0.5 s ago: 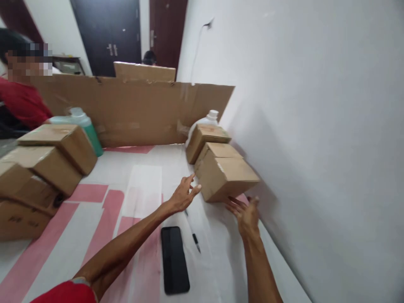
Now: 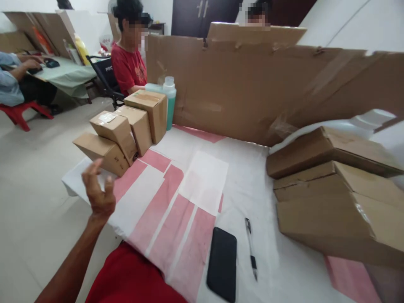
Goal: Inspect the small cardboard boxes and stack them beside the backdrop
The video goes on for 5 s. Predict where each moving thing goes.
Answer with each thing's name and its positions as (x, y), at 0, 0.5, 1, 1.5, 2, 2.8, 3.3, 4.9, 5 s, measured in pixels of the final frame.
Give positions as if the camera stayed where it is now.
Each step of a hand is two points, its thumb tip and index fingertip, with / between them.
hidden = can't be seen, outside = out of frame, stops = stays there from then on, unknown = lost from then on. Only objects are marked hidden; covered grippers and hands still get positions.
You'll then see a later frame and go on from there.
black and white pen: (251, 248) (251, 248) (251, 248) (251, 248) (251, 248) (251, 248) (251, 248) (235, 212) (239, 205)
flat square cardboard box with scorched hole: (102, 152) (116, 159) (171, 175) (191, 180) (200, 171) (186, 218) (180, 218) (194, 234) (193, 232)
left hand: (112, 175)/(103, 161) (84, 159)/(105, 160) (152, 213)/(147, 190) (193, 219)/(197, 187) (193, 167)/(196, 146) (181, 188)/(184, 176) (184, 192)/(187, 181) (193, 219)/(189, 186) (193, 219)/(189, 186)

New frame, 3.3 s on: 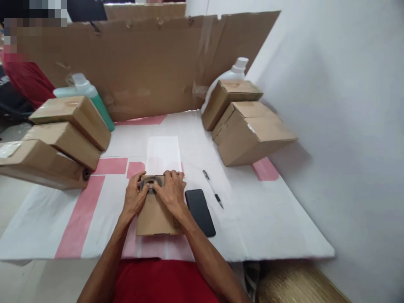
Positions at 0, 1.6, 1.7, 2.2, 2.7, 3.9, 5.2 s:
black smartphone: (200, 212) (200, 212) (200, 212) (200, 212) (204, 214) (159, 196) (204, 205)
black and white pen: (213, 189) (187, 175) (186, 168) (212, 185) (213, 189) stops
flat square cardboard box with scorched hole: (159, 206) (173, 210) stops
left hand: (148, 184)/(147, 172) (165, 201)/(151, 175) (165, 200)/(151, 175) (165, 198)/(150, 175) (164, 197)/(150, 174) (159, 199)/(152, 179) (161, 195)/(150, 175)
right hand: (157, 181)/(160, 177) (171, 181)/(171, 184) (173, 175)/(175, 179) (214, 196)/(212, 195) (201, 211)/(205, 214) (167, 184)/(149, 189) (203, 198)/(202, 205)

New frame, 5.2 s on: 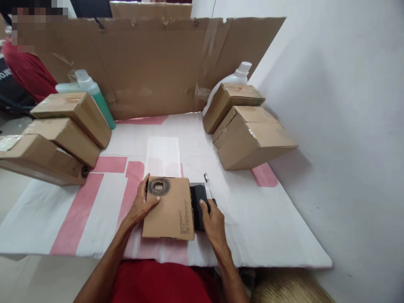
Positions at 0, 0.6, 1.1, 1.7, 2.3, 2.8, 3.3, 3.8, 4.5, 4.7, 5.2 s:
flat square cardboard box with scorched hole: (169, 208) (166, 211) (167, 184) (270, 165) (263, 166) stops
narrow cardboard box with white label: (41, 160) (41, 160) (41, 160) (41, 160) (41, 160) (66, 172) (139, 183) (166, 186) (164, 234) (166, 230) (171, 225)
left hand: (159, 196)/(148, 175) (144, 237)/(141, 208) (146, 227)/(136, 197) (262, 203)/(247, 171) (23, 187)/outside (91, 209)/(80, 198) (163, 231)/(154, 192) (154, 155)/(157, 139) (152, 177)/(158, 176) (160, 182)/(162, 173) (163, 180)/(167, 178)
right hand: (200, 200)/(198, 207) (186, 236)/(188, 219) (186, 209)/(187, 191) (295, 177)/(293, 172) (157, 203)/(156, 196) (100, 175)/(99, 172) (170, 183)/(161, 182) (182, 210)/(176, 205) (188, 192)/(187, 203) (207, 191)/(211, 194) (168, 182)/(168, 183)

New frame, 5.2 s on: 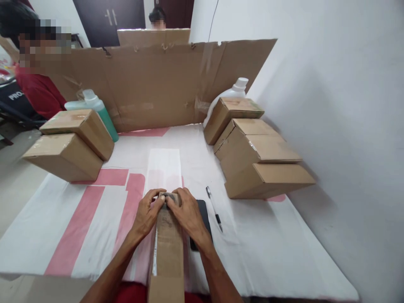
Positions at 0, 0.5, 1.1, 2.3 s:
black and white pen: (214, 209) (214, 209) (215, 206) (211, 201)
narrow cardboard box with white label: (168, 248) (167, 246) (168, 257) (165, 255)
left hand: (163, 196)/(167, 193) (165, 202)/(164, 189) (171, 222)/(162, 189) (170, 217)/(163, 189)
right hand: (168, 196)/(168, 198) (201, 204)/(204, 203) (196, 204)/(196, 205) (214, 215)/(212, 216)

